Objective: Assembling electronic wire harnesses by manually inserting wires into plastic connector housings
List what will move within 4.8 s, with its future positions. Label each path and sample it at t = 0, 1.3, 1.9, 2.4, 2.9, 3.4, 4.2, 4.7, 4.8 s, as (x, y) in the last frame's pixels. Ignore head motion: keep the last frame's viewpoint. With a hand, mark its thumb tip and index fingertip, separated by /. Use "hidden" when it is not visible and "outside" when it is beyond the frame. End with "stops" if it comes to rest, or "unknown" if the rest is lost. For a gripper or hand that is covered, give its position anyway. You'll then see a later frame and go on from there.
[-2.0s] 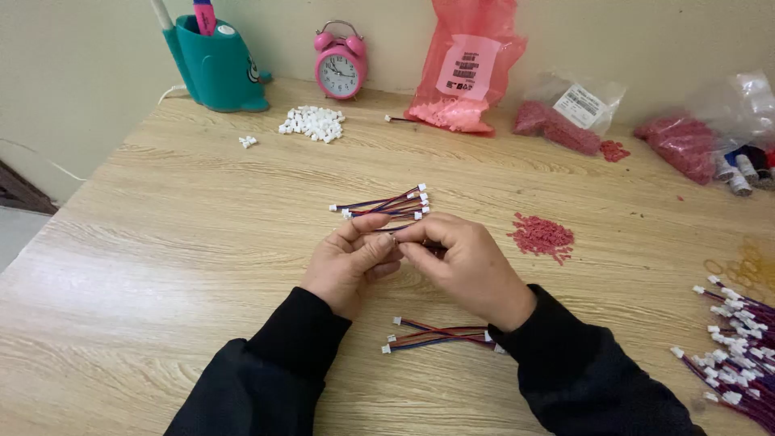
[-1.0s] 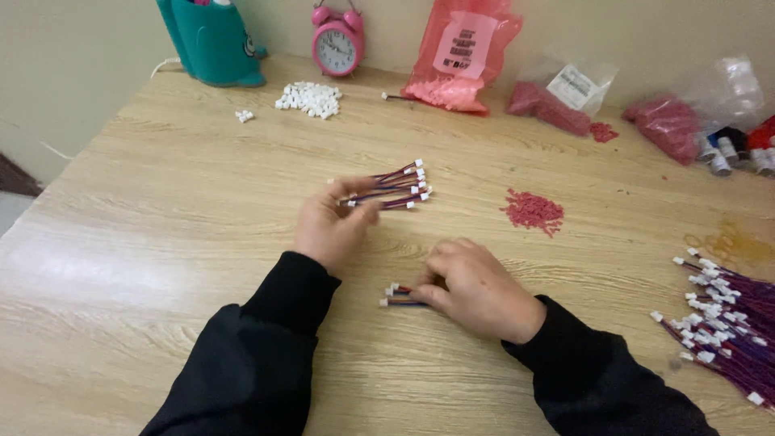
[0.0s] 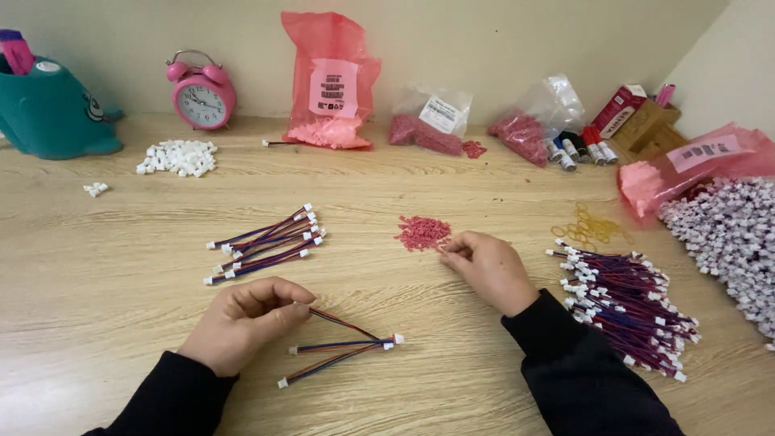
red and blue wire harness with white connectors: (349, 325) (334, 286) (329, 281) (312, 271) (322, 252) (301, 265) (302, 273) (303, 276) (298, 271)
left hand: (305, 311)/(309, 306) (287, 285)/(301, 283) (288, 273)/(295, 268) (287, 274)/(293, 265) (276, 271)/(278, 253) (280, 276)/(277, 254) (277, 278)/(274, 251) (290, 277)/(288, 255) (287, 269)/(282, 246)
right hand: (443, 259)/(447, 255) (435, 264)/(434, 260) (434, 254)/(436, 261) (335, 281)/(326, 270) (290, 277)/(285, 266) (278, 278)/(265, 268) (282, 279)/(269, 276) (285, 282)/(281, 283) (280, 280)/(277, 278)

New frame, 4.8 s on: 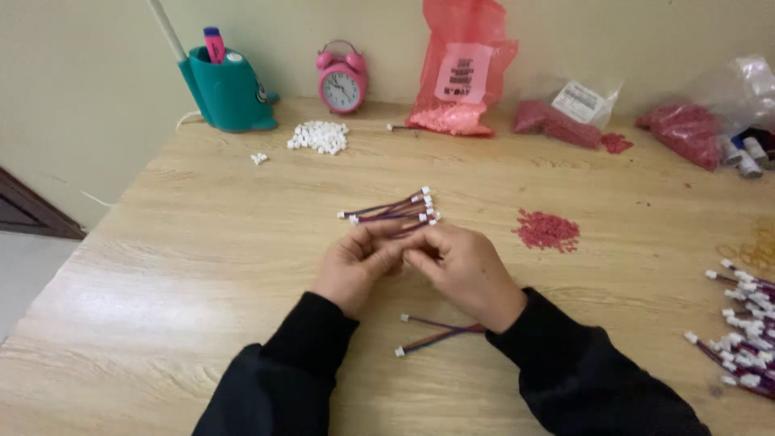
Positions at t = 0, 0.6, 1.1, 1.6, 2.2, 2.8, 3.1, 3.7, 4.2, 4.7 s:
red and blue wire harness with white connectors: (418, 246) (384, 237) hidden hidden hidden hidden hidden hidden hidden hidden
red and blue wire harness with white connectors: (451, 327) (442, 292) (452, 283) (447, 274) (449, 278) (449, 276) (449, 269) (414, 244) (423, 242) (426, 245)
left hand: (407, 243)/(403, 221) (394, 255)/(401, 241) (404, 261)/(412, 260) (405, 260)/(410, 262) (406, 269)/(412, 260) (404, 267)/(410, 260) (404, 263)/(407, 255) (392, 246)/(394, 234) (398, 242)/(394, 223) (402, 245)/(397, 224)
right hand: (405, 251)/(402, 249) (440, 294)/(448, 291) (538, 232)/(525, 220) (512, 232)/(509, 225) (511, 234)/(513, 228) (514, 221)/(516, 219) (488, 230)/(482, 223) (410, 247)/(410, 231) (405, 245)/(407, 241) (402, 249)/(405, 243)

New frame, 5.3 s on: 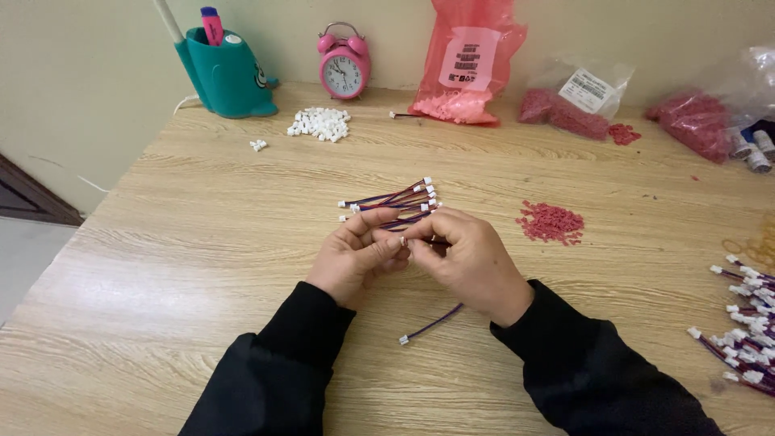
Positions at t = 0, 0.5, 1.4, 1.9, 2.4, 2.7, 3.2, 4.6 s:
red and blue wire harness with white connectors: (426, 241) (396, 227) (394, 238) (394, 238) (394, 238) (394, 238) (394, 238) hidden
red and blue wire harness with white connectors: (442, 319) (442, 319) (461, 280) (460, 281) (459, 282) (458, 281) (451, 267) (419, 232)
left hand: (399, 240)/(395, 215) (381, 223)/(376, 202) (420, 268)/(420, 264) (421, 269)/(418, 265) (420, 269)/(418, 262) (419, 268)/(418, 262) (414, 253)/(413, 249) (396, 231)/(392, 221)
right hand: (413, 243)/(406, 239) (402, 260)/(394, 241) (517, 228)/(507, 224) (538, 220)/(518, 216) (533, 226)/(520, 221) (516, 231)/(517, 227) (492, 215)/(498, 215) (400, 237)/(401, 234)

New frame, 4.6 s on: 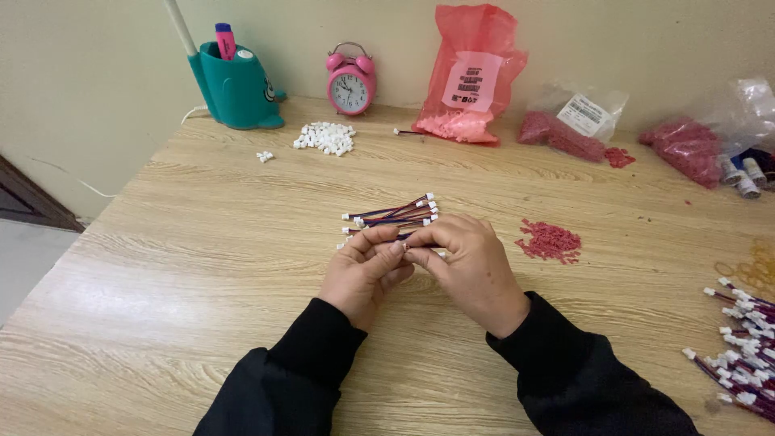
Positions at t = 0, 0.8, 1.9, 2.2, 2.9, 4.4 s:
red and blue wire harness with white connectors: (421, 246) (426, 251) (416, 242) (408, 238) (402, 250) hidden
left hand: (400, 244)/(396, 234) (406, 250)/(404, 231) (401, 248)/(399, 223) (401, 247)/(400, 223) (394, 259)/(386, 210) (413, 290)/(425, 261)
right hand: (405, 250)/(405, 247) (414, 256)/(407, 254) (417, 250)/(407, 245) (411, 252)/(403, 248) outside/(550, 419) (488, 385)/(518, 346)

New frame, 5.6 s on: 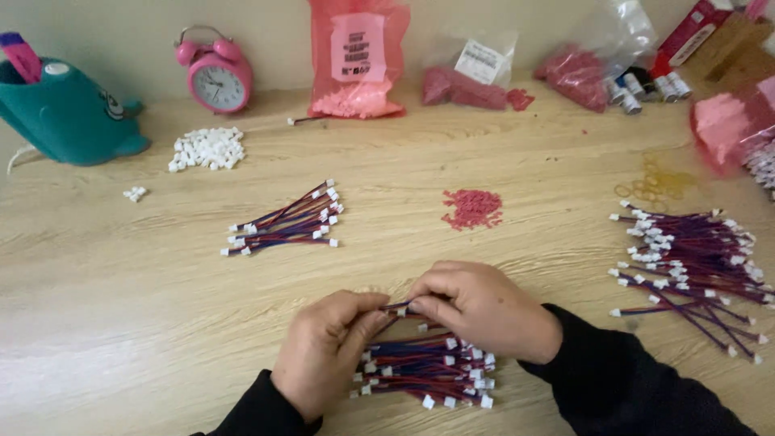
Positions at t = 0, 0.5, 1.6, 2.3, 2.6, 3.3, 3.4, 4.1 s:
red and blue wire harness with white connectors: (406, 304) (406, 239) (388, 232) (361, 232) (376, 228) (389, 231) stops
left hand: (384, 316)/(388, 304) (371, 247)/(376, 243) (346, 233)/(349, 228) (347, 233)/(342, 218) (347, 233)/(341, 217) (355, 238)/(345, 218) stops
right hand: (411, 305)/(408, 303) (452, 219)/(449, 215) (437, 212)/(449, 217) (363, 242)/(354, 225) (360, 233)/(352, 228) (364, 241)/(359, 233) (361, 239)/(357, 234) (367, 244)/(363, 236)

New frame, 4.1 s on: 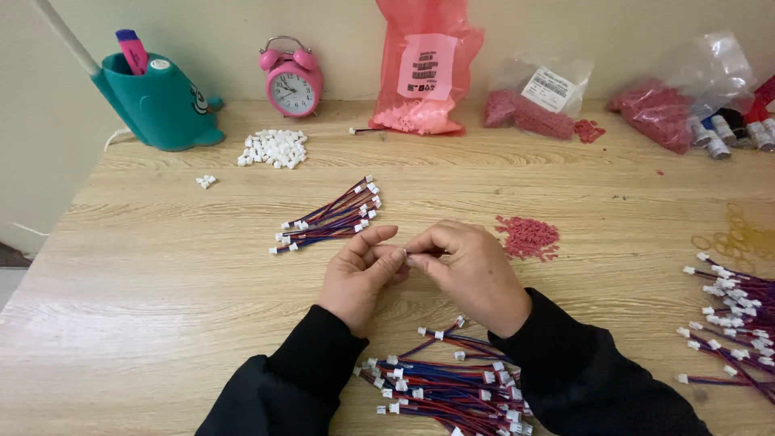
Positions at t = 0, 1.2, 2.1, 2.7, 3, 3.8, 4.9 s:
red and blue wire harness with white connectors: (434, 253) (411, 247) (429, 252) (431, 252) (431, 250) (430, 254) (433, 257)
right hand: (413, 260)/(410, 252) (414, 249)/(410, 229) (411, 255)/(404, 250) (409, 258)/(402, 248) (409, 258)/(404, 245) (406, 258)/(400, 251) (413, 266)/(404, 257)

